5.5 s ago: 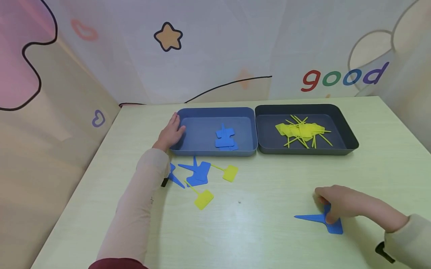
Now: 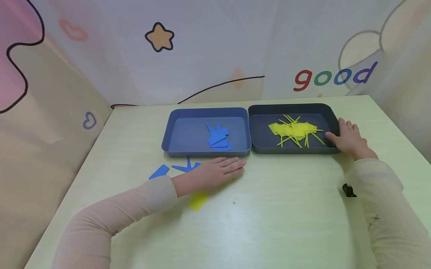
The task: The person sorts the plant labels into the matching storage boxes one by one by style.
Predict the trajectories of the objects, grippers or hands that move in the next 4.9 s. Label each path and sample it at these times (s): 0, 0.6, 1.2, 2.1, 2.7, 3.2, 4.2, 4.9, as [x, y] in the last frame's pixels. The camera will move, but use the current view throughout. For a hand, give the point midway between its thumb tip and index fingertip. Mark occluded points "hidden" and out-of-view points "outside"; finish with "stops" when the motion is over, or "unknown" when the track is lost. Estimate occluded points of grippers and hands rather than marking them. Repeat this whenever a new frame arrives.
yellow plant label: hidden hidden [225, 179] [279, 116] [280, 122] [280, 130] hidden hidden
left hand: [236, 169] [235, 170] [235, 168] [270, 114] [270, 122] [271, 133] [272, 107] [251, 164]

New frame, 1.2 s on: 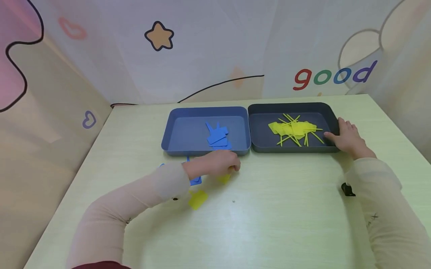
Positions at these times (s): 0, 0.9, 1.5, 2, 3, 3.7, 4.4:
yellow plant label: [224, 178] [279, 115] [279, 121] [279, 129] hidden hidden hidden
left hand: [235, 168] [270, 113] [270, 121] [271, 132] [272, 106] [250, 163] [211, 194]

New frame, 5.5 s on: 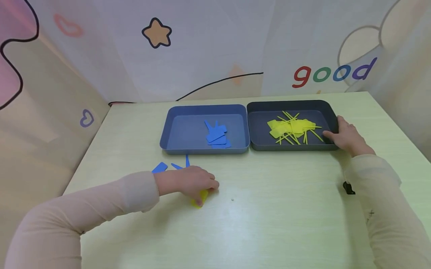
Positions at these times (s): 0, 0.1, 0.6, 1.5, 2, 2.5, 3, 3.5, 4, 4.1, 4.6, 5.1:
yellow plant label: [201, 197] [200, 199] [240, 184] [281, 112] [280, 126] [278, 128] hidden hidden hidden hidden hidden hidden
left hand: [206, 195] [208, 195] [244, 172] [273, 117] [272, 128] [267, 131] [269, 106] [255, 127] [224, 167] [216, 170] [200, 175] [199, 173]

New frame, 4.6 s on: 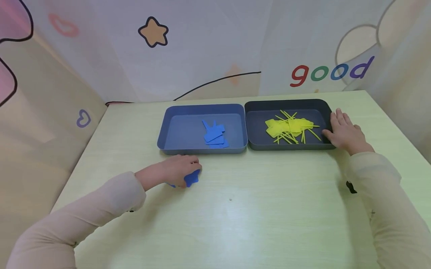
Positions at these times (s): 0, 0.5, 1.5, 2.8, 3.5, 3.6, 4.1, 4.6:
blue T-shaped plant label: [193, 176] [192, 175] [214, 121] [209, 131] stops
left hand: [198, 175] [197, 173] [208, 116] [204, 129] [207, 123] [206, 124] [209, 150] [202, 172]

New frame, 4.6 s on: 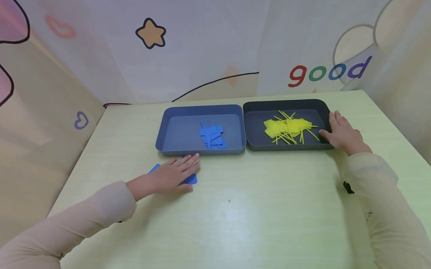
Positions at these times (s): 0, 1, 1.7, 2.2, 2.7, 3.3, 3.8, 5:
blue T-shaped plant label: [190, 179] [190, 178] [187, 181] [208, 143] [212, 125] [210, 132] stops
left hand: [200, 174] [195, 177] [197, 176] [212, 137] [210, 120] [207, 129] [207, 130] [164, 115]

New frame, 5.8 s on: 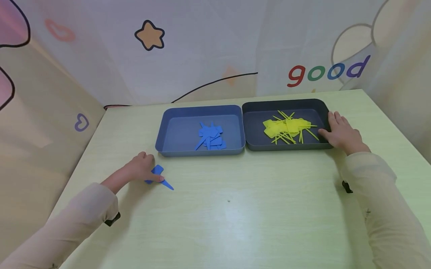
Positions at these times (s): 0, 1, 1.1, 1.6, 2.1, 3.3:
blue T-shaped plant label: [156, 174] [156, 173] [156, 173] [164, 169] [201, 132] hidden
left hand: [164, 167] [164, 170] [164, 170] [169, 163] [197, 128] unknown

